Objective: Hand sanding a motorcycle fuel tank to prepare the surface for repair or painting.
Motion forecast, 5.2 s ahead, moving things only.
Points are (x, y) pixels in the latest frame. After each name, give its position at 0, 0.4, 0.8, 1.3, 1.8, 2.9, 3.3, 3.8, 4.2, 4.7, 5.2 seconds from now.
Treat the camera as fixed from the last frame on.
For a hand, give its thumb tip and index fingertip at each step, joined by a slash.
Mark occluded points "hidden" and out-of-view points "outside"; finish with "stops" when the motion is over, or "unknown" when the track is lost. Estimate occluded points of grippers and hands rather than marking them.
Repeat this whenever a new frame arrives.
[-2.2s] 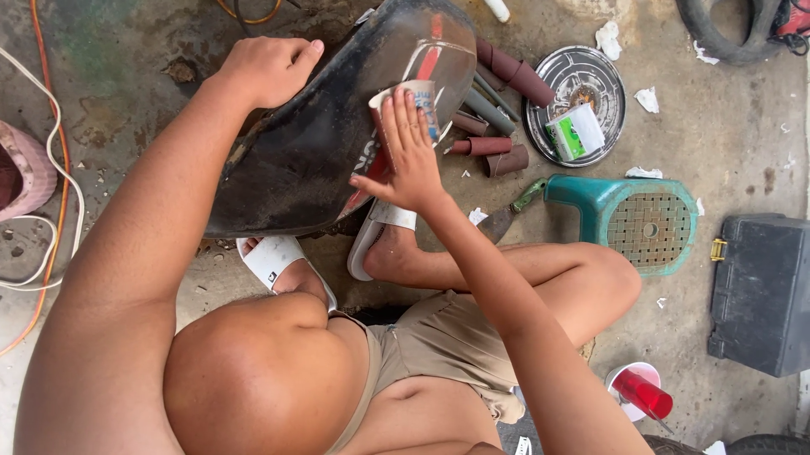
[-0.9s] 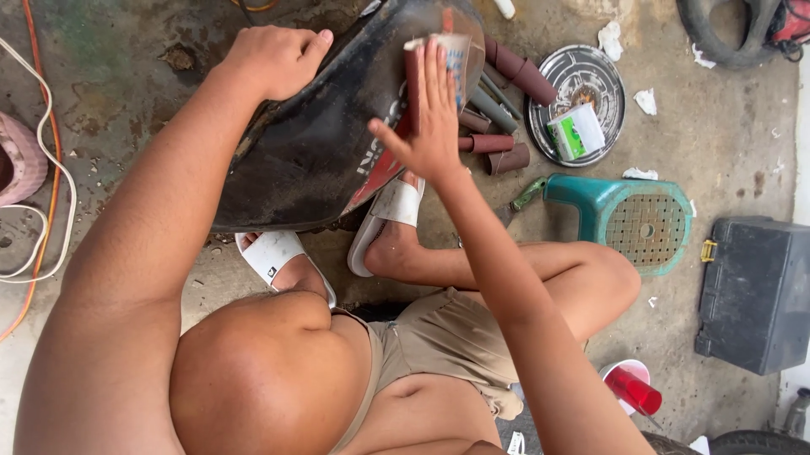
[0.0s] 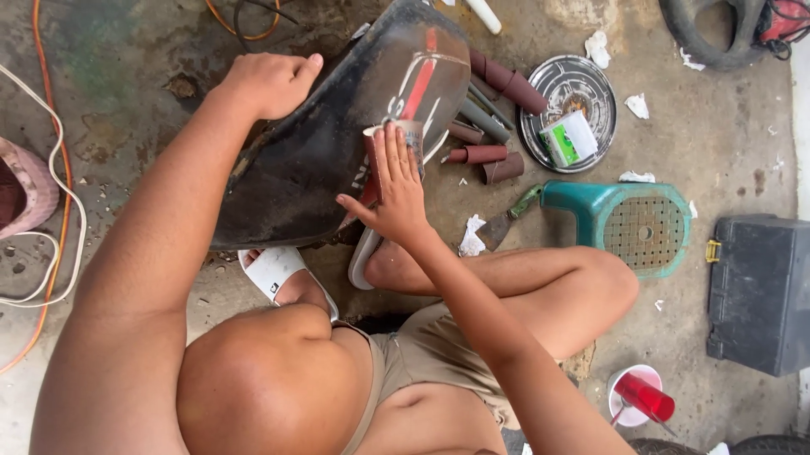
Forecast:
folded sandpaper sheet: (395, 152) (397, 125) (412, 77) (405, 88) (380, 142) (386, 120) (405, 58) (368, 142) (391, 107) (411, 67) (390, 115)
right hand: (340, 197)/(376, 134) (336, 170)/(380, 109) (348, 116)/(394, 53) (348, 126)/(389, 65) (334, 187)/(364, 126) (330, 167)/(369, 103) (343, 106)/(384, 38) (327, 203)/(350, 129) (329, 162)/(373, 88) (347, 114)/(392, 46) (333, 172)/(369, 99)

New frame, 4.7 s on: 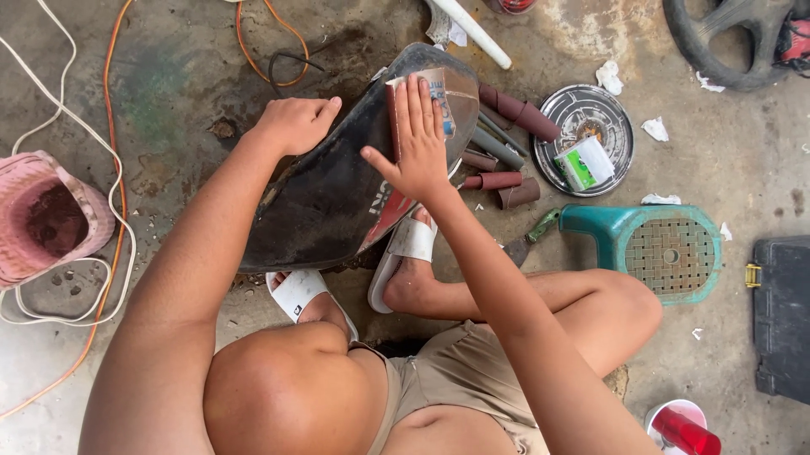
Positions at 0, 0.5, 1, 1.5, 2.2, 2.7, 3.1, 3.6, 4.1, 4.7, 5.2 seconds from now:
folded sandpaper sheet: (419, 104) (403, 147) (390, 186) (424, 134) (417, 147) (433, 102) (403, 163) (403, 173) (428, 123) (431, 134) (465, 116)
right hand: (363, 148)/(401, 87) (352, 201)/(382, 134) (343, 240)/(372, 173) (358, 177)/(408, 115) (354, 189)/(402, 125) (368, 135)/(416, 76) (351, 211)/(384, 148) (344, 218)/(387, 156) (361, 163)/(411, 101) (362, 168)/(419, 113) (403, 132)/(458, 88)

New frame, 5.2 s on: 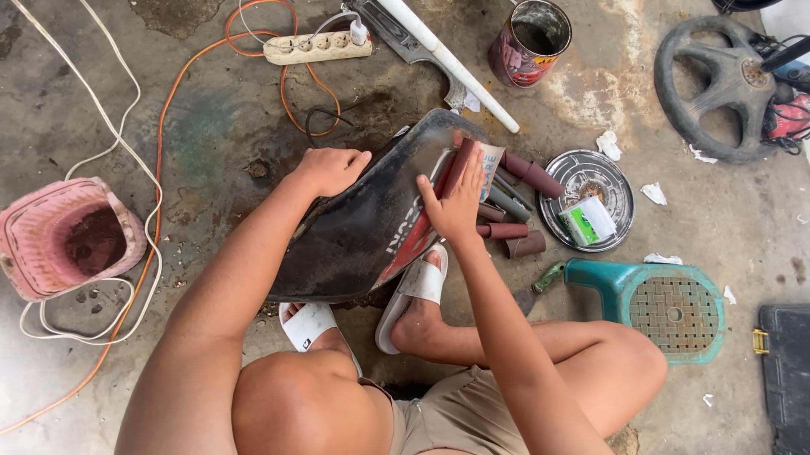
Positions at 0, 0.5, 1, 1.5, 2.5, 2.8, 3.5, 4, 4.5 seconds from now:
folded sandpaper sheet: (473, 168) (476, 158) (468, 172) (439, 211) (470, 161) (437, 208) (422, 206) (459, 159) (463, 155)
right hand: (418, 179)/(467, 145) (418, 168)/(467, 132) (408, 188)/(462, 146) (378, 240)/(429, 191) (409, 178)/(460, 139) (377, 238)/(424, 188) (368, 230)/(411, 186) (402, 172)/(449, 137) (407, 172)/(450, 133)

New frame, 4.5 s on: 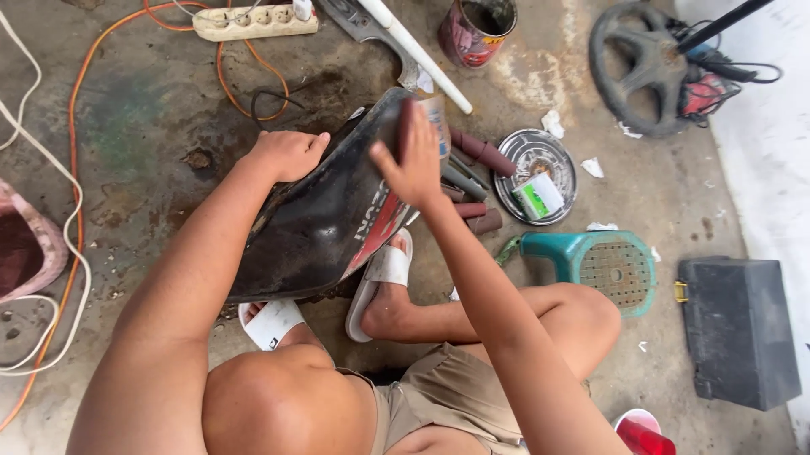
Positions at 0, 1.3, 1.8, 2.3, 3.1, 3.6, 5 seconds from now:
folded sandpaper sheet: (424, 126) (439, 130) (437, 129) (432, 134) (442, 117) (416, 136) (402, 131)
left hand: (325, 133)/(319, 142) (326, 140)/(322, 154) (329, 143)/(321, 153) (320, 152)/(313, 158) (326, 145)/(316, 156) stops
right hand: (369, 147)/(409, 105) (388, 167)/(421, 111) (390, 151)/(422, 107) (384, 161)/(422, 116) (390, 129)/(429, 99) (360, 184)/(402, 124) (360, 191)/(385, 128)

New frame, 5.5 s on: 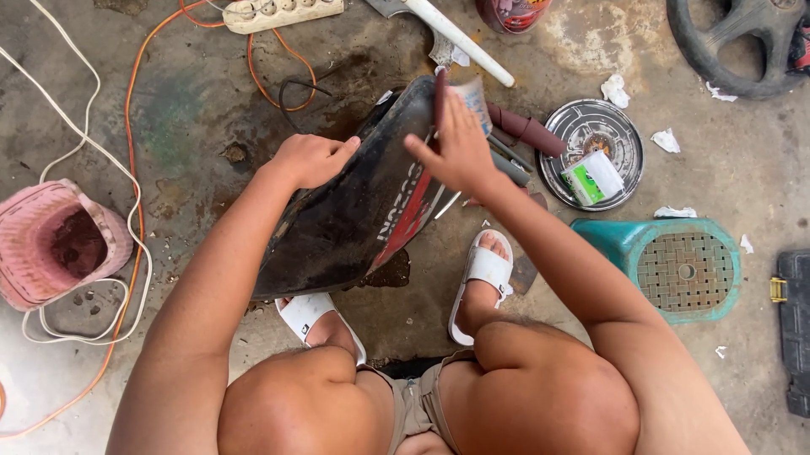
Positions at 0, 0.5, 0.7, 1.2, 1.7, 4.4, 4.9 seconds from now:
folded sandpaper sheet: (462, 106) (463, 114) (457, 109) (458, 109) (446, 111) (479, 115) (434, 122)
right hand: (400, 137)/(439, 88) (402, 144)/(443, 94) (405, 151)/(433, 89) (398, 154)/(435, 93) (391, 162)/(425, 104) (420, 144)/(453, 95) (394, 181)/(415, 123)

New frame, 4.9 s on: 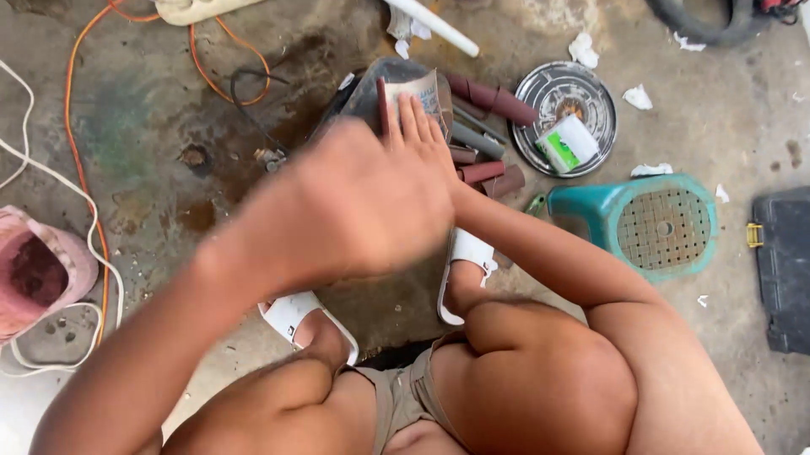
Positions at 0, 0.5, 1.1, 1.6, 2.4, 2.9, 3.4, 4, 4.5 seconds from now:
black Suzuki motorcycle fuel tank: (361, 107) (361, 107) (351, 186) stops
folded sandpaper sheet: (413, 105) (425, 108) (429, 97) (430, 89) (429, 94) (446, 90) (427, 95) stops
left hand: (428, 210)/(447, 192) (327, 98)/(324, 95) (338, 107)/(333, 114) (346, 121)/(340, 121) (355, 131)/(340, 127) stops
right hand: (372, 169)/(392, 106) (381, 175)/(405, 113) (411, 124)/(390, 114) (397, 111)/(403, 63) (402, 113)/(404, 67) (409, 100)/(419, 62) (397, 116)/(404, 66) stops

